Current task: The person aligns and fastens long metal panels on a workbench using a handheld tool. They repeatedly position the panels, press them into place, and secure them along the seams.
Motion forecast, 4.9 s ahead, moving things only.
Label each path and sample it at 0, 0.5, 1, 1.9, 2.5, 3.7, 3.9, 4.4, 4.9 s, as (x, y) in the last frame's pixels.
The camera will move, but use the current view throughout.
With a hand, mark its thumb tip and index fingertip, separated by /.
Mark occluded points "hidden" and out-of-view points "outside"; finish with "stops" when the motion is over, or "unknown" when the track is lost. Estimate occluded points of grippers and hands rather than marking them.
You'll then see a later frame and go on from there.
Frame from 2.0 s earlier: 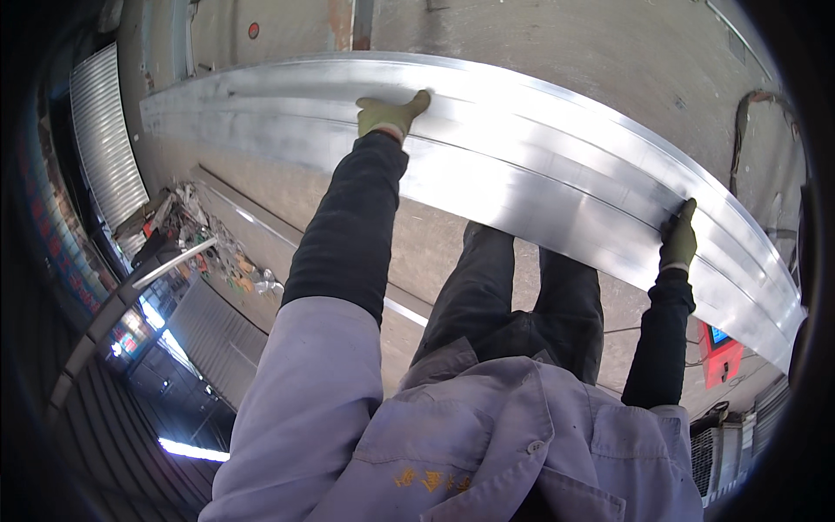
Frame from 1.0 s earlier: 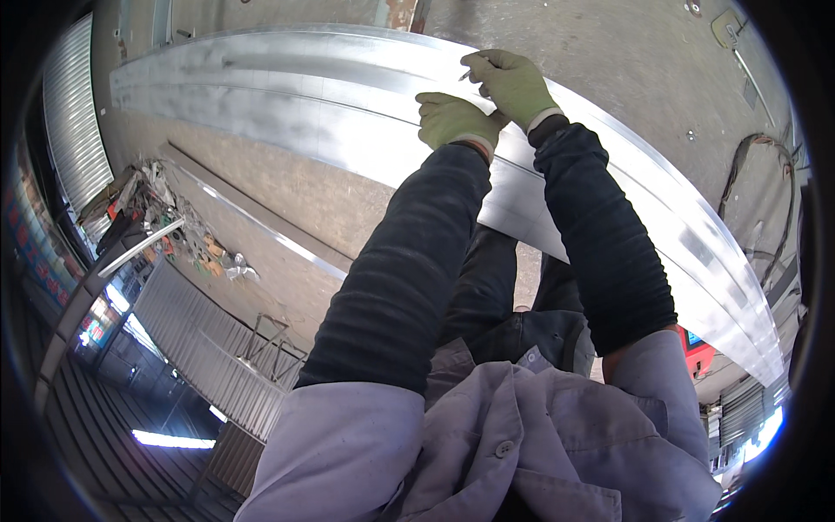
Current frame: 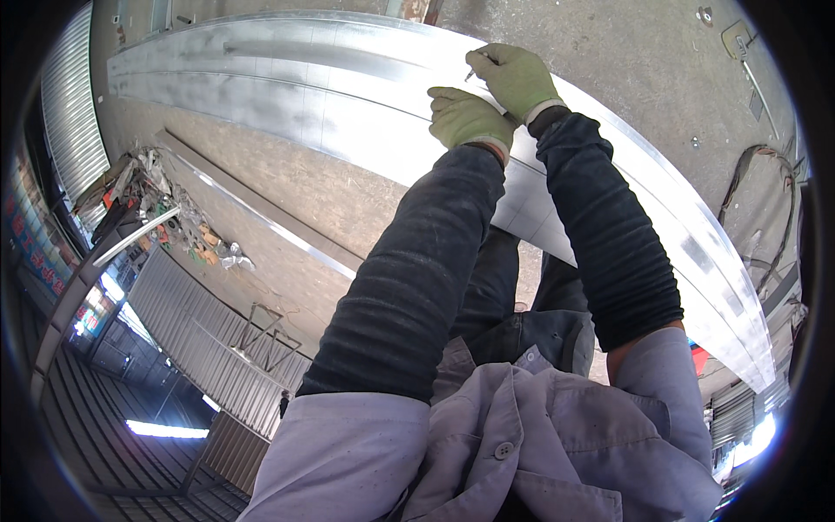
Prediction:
long silver square metal tube: (583, 138) (584, 137) (584, 136) (580, 137) (578, 136) (580, 141) (571, 140) (582, 155) (580, 155)
small thin metal scribe: (471, 73) (475, 63) (479, 64) (477, 68) (470, 74) (474, 79) (486, 86) (532, 107) hidden
right hand: (472, 58)/(480, 56) (482, 41)/(481, 50) (479, 40)/(481, 48) (484, 42)/(482, 52) (469, 55)/(475, 57) (478, 73)/(478, 66) (491, 79)/(494, 75) (537, 101)/(538, 96) (481, 76)/(481, 68)

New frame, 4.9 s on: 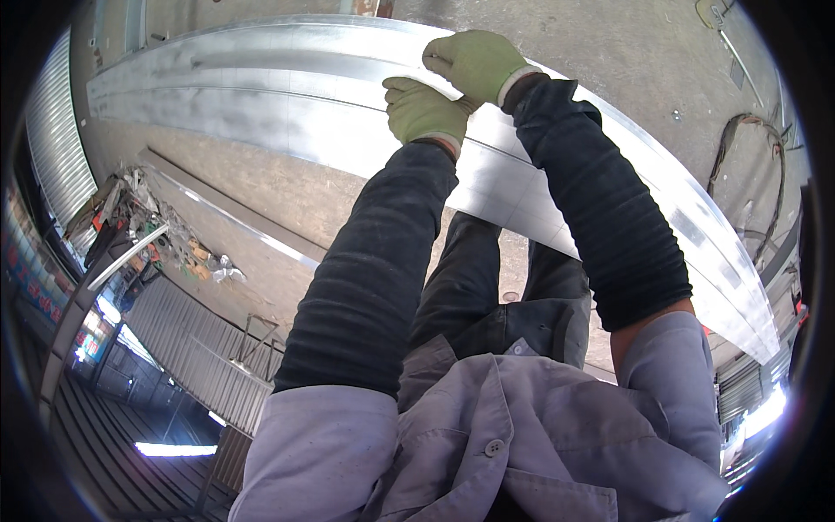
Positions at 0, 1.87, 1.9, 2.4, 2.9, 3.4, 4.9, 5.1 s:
long silver square metal tube: (548, 133) (537, 126) (539, 127) (528, 118) (514, 116) (513, 115) (597, 146) (579, 132)
small thin metal scribe: hidden hidden hidden (704, 229) (715, 244) (720, 251) (691, 238) hidden
left hand: (480, 100)/(380, 82) (442, 81)/(366, 77) (441, 81)/(367, 77) (426, 77)/(363, 81) (411, 74)/(356, 79) (406, 74)/(356, 82) (421, 65)/(389, 74) (400, 57)/(407, 71)
right hand: (433, 62)/(435, 55) (666, 175)/(667, 182) (671, 178)/(671, 185) (712, 225)/(709, 230) (723, 240)/(720, 246) (728, 249)/(726, 254) (688, 235)/(668, 239) (689, 207)/(669, 216)

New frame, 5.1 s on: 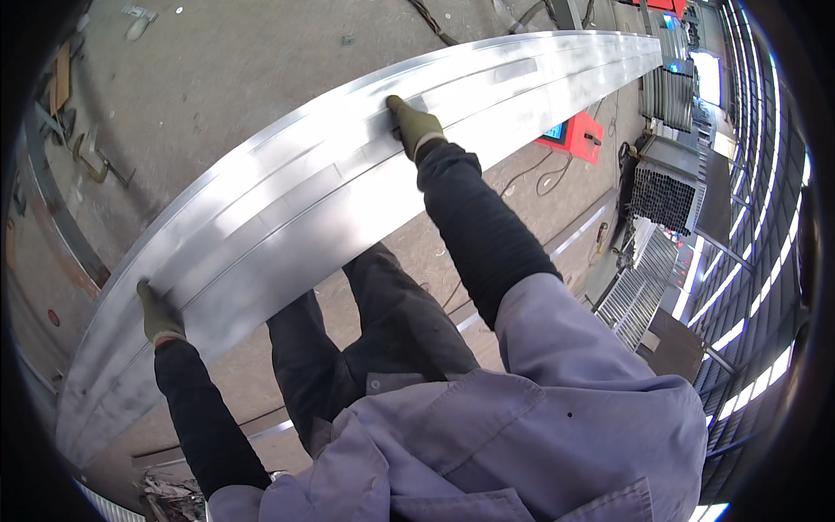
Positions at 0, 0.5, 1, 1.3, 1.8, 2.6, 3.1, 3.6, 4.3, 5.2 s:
long silver square metal tube: (248, 191) (304, 321) (318, 395) (326, 403) (287, 449) (196, 462) (151, 439) (124, 402) (126, 386) (129, 384)
left hand: (141, 284)/(156, 282) (161, 363)/(167, 362) (200, 438)/(207, 430) (231, 455)/(241, 448) (229, 487)/(236, 478) (161, 486)/(163, 477) (126, 469)/(131, 462) (99, 432)/(105, 426) (95, 412)/(102, 410) (95, 409)/(108, 408)
right hand: (391, 98)/(391, 126) (451, 247)/(444, 272) (472, 293)/(461, 312) (472, 289)/(468, 302) (394, 348)/(401, 359) (240, 412)/(250, 413) (165, 390)/(183, 387) (155, 357)/(169, 362) (172, 325)/(182, 322) (173, 324)/(184, 325)

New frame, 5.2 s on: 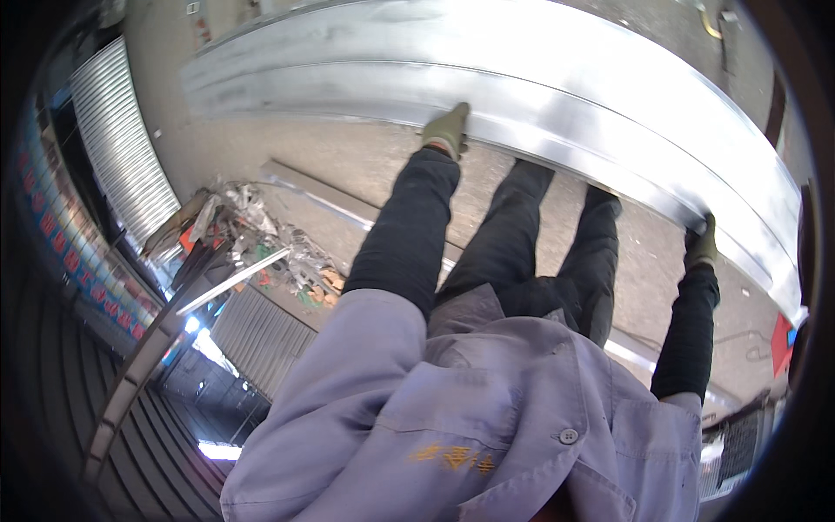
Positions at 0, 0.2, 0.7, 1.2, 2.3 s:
left hand: (472, 102)/(465, 119) (472, 102)/(466, 121) (477, 106)/(469, 122) (474, 106)/(466, 122) (435, 104)/(432, 116)
right hand: (709, 213)/(700, 217) (710, 213)/(700, 215) (707, 210)/(698, 214) (704, 209)/(696, 215) (690, 198)/(670, 217)

